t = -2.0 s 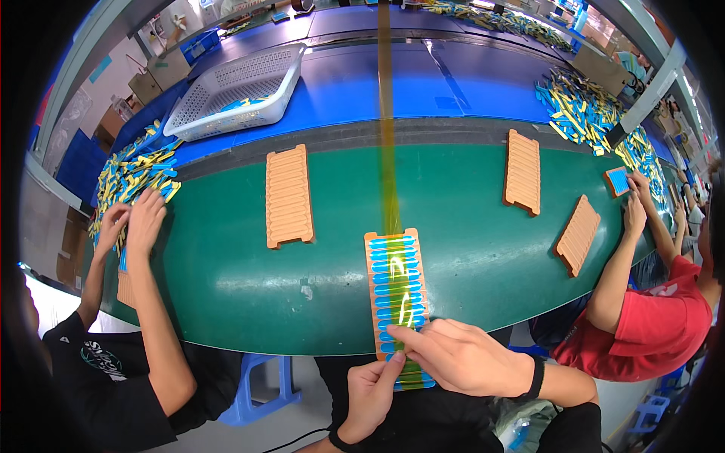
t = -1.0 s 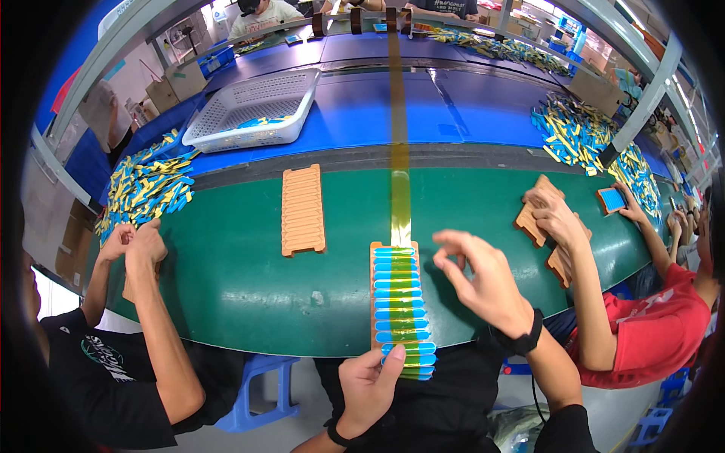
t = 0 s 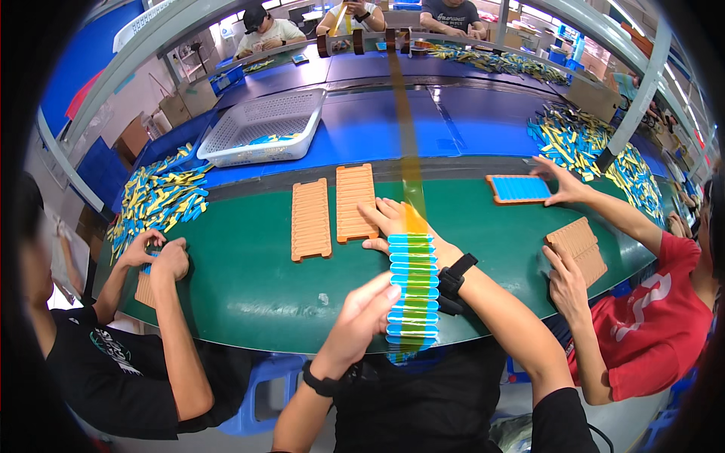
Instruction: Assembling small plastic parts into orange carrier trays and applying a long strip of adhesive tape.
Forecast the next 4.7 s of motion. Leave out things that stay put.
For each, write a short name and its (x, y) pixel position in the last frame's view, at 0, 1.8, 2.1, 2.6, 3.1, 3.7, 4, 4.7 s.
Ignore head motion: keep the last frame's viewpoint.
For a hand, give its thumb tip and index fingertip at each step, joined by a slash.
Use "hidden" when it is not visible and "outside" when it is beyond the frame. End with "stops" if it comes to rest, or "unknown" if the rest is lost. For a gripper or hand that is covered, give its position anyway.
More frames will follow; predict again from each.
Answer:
orange carrier tray with blue parts: (519, 189) (434, 279) (424, 293) stops
long amber adhesive tape: (411, 181) (408, 234) (414, 232) (412, 231) (418, 221) (386, 232) (376, 230) (378, 226)
taped chain of blue and yellow parts: (412, 297) (408, 375) (417, 368) (414, 366) (416, 371) (400, 369) (383, 361) hidden
left hand: (393, 288)/(413, 276) (411, 363)/(416, 352) (418, 364)/(426, 359) (413, 363)/(421, 360) (415, 372)/(424, 359) (375, 373)/(390, 354) (378, 373)/(393, 355) (398, 380)/(400, 379)
right hand: (369, 242)/(362, 201) (450, 242)/(441, 223) (450, 255)/(433, 242) (432, 296)/(432, 240) (444, 288)/(438, 241) (457, 281)/(447, 244) (462, 283)/(452, 245) (492, 271)/(488, 234)

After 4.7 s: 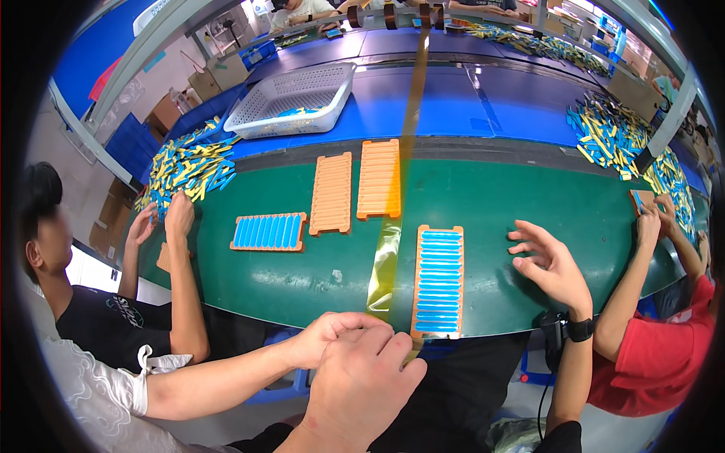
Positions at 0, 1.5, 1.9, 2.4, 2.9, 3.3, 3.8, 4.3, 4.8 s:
long amber adhesive tape: (397, 204) (406, 208) (409, 215) (447, 163) (465, 181) (475, 192) (507, 179) (489, 174) (468, 179)
taped chain of blue and yellow parts: hidden (387, 355) (388, 368) (398, 365) hidden hidden hidden hidden hidden
blue bin of taped parts: hidden hidden hidden hidden hidden hidden (419, 388) (430, 371) (438, 360)
left hand: (398, 371)/(400, 370) (372, 370)/(384, 338) (366, 377)/(377, 347) (383, 367)/(394, 361) (440, 291)/(450, 273) (434, 287)/(436, 269) (383, 322)/(378, 309) (262, 439)/(262, 426) (322, 428)/(330, 423)
right hand: (517, 264)/(517, 223) (391, 291)/(397, 299) (398, 290)/(410, 299) (467, 219)/(471, 228) (495, 228)/(487, 227) (504, 245)/(499, 239) (528, 216)/(524, 206) (532, 223)/(528, 219) (504, 227)/(499, 225)

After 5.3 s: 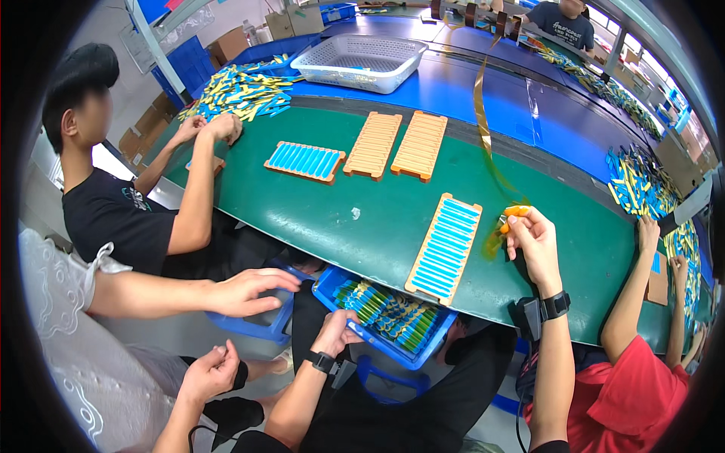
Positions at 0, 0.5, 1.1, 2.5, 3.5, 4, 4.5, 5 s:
long amber adhesive tape: (489, 159) (491, 158) (489, 158) (510, 162) (509, 149) (496, 166) (491, 164) hidden
blue bin of taped parts: (383, 314) (375, 321) (353, 316) hidden hidden hidden hidden hidden
left hand: (357, 318)/(360, 319) (331, 338)/(336, 340) (336, 350)/(339, 359) (311, 425)/(314, 425) (405, 382)/(407, 374) (416, 378)/(415, 369) (471, 398)/(476, 390) (463, 403)/(470, 397)
right hand: (512, 217)/(505, 215) (510, 216)/(502, 213) (511, 215)/(505, 214) (538, 230)/(529, 213) (505, 271)/(505, 247) (492, 290)/(500, 251) (461, 304)/(467, 273) (463, 295)/(464, 269)

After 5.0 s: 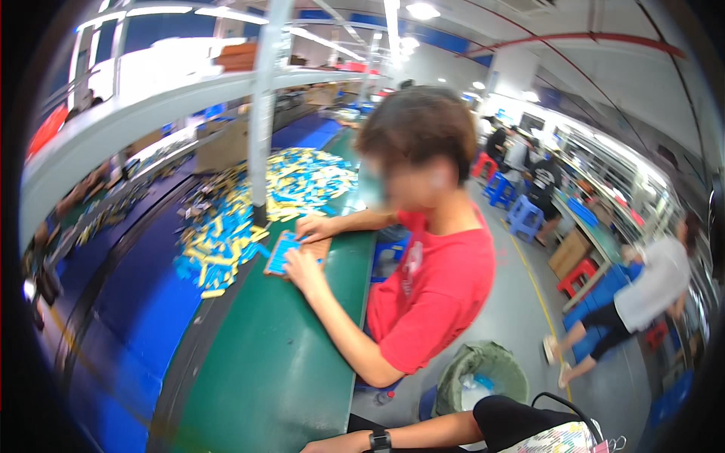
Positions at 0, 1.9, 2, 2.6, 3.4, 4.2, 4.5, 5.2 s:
long amber adhesive tape: hidden hidden hidden (205, 439) (192, 436) outside outside outside
empty blue plastic bin: hidden (636, 347) (636, 347) (636, 347) hidden outside outside hidden
left hand: (404, 418)/(397, 412) outside outside outside unknown
right hand: outside outside outside (296, 451)/(265, 433) (286, 432)/(258, 415) (292, 452)/(265, 438) outside/(268, 444) outside

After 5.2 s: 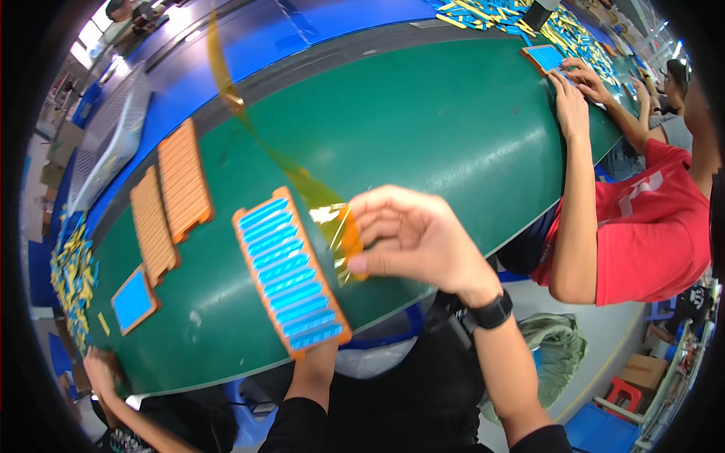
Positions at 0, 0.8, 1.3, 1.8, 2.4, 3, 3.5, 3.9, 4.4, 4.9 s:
long amber adhesive tape: (272, 153) (272, 162) (264, 152) (272, 155) (269, 155) (238, 163) (228, 162) (230, 165) (237, 167) (240, 169)
empty blue plastic bin: hidden hidden (402, 331) (387, 328) (367, 323) (308, 373) stops
left hand: (372, 264)/(386, 263) (437, 265)/(439, 266) (411, 341)/(399, 336) (377, 351)/(365, 347) (388, 304)/(375, 300) (309, 359)/(297, 331) (257, 189)/(265, 178) (256, 209)/(259, 177) (263, 228)/(258, 182) (270, 229)/(262, 184)
right hand: (359, 268)/(344, 214) (377, 285)/(360, 230) (357, 260)/(349, 210) (373, 273)/(364, 227) (366, 245)/(359, 202) (337, 353)/(318, 290) (324, 360)/(310, 298) (336, 349)/(325, 312) (337, 332)/(335, 312) (338, 335)/(340, 322)

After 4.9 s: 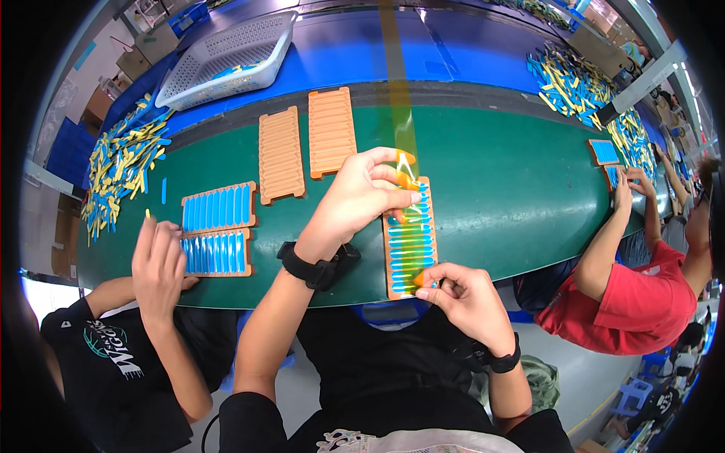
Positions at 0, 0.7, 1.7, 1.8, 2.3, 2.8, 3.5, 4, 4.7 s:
long amber adhesive tape: (404, 147) (404, 145) (403, 142) (402, 141) (405, 115) (407, 105) stops
left hand: (420, 197)/(413, 165) (420, 197)/(412, 164) (418, 186)/(411, 165) (415, 174)/(409, 165) (413, 130)/(406, 120) (418, 131)/(411, 121) (421, 134)/(414, 126) stops
right hand: (422, 293)/(425, 284) (421, 291)/(429, 279) (428, 302)/(421, 292) (425, 304)/(421, 292) (419, 299)/(417, 290) (416, 293)/(420, 288) (414, 279)/(421, 276) (410, 241)/(414, 238) (409, 205)/(413, 203)

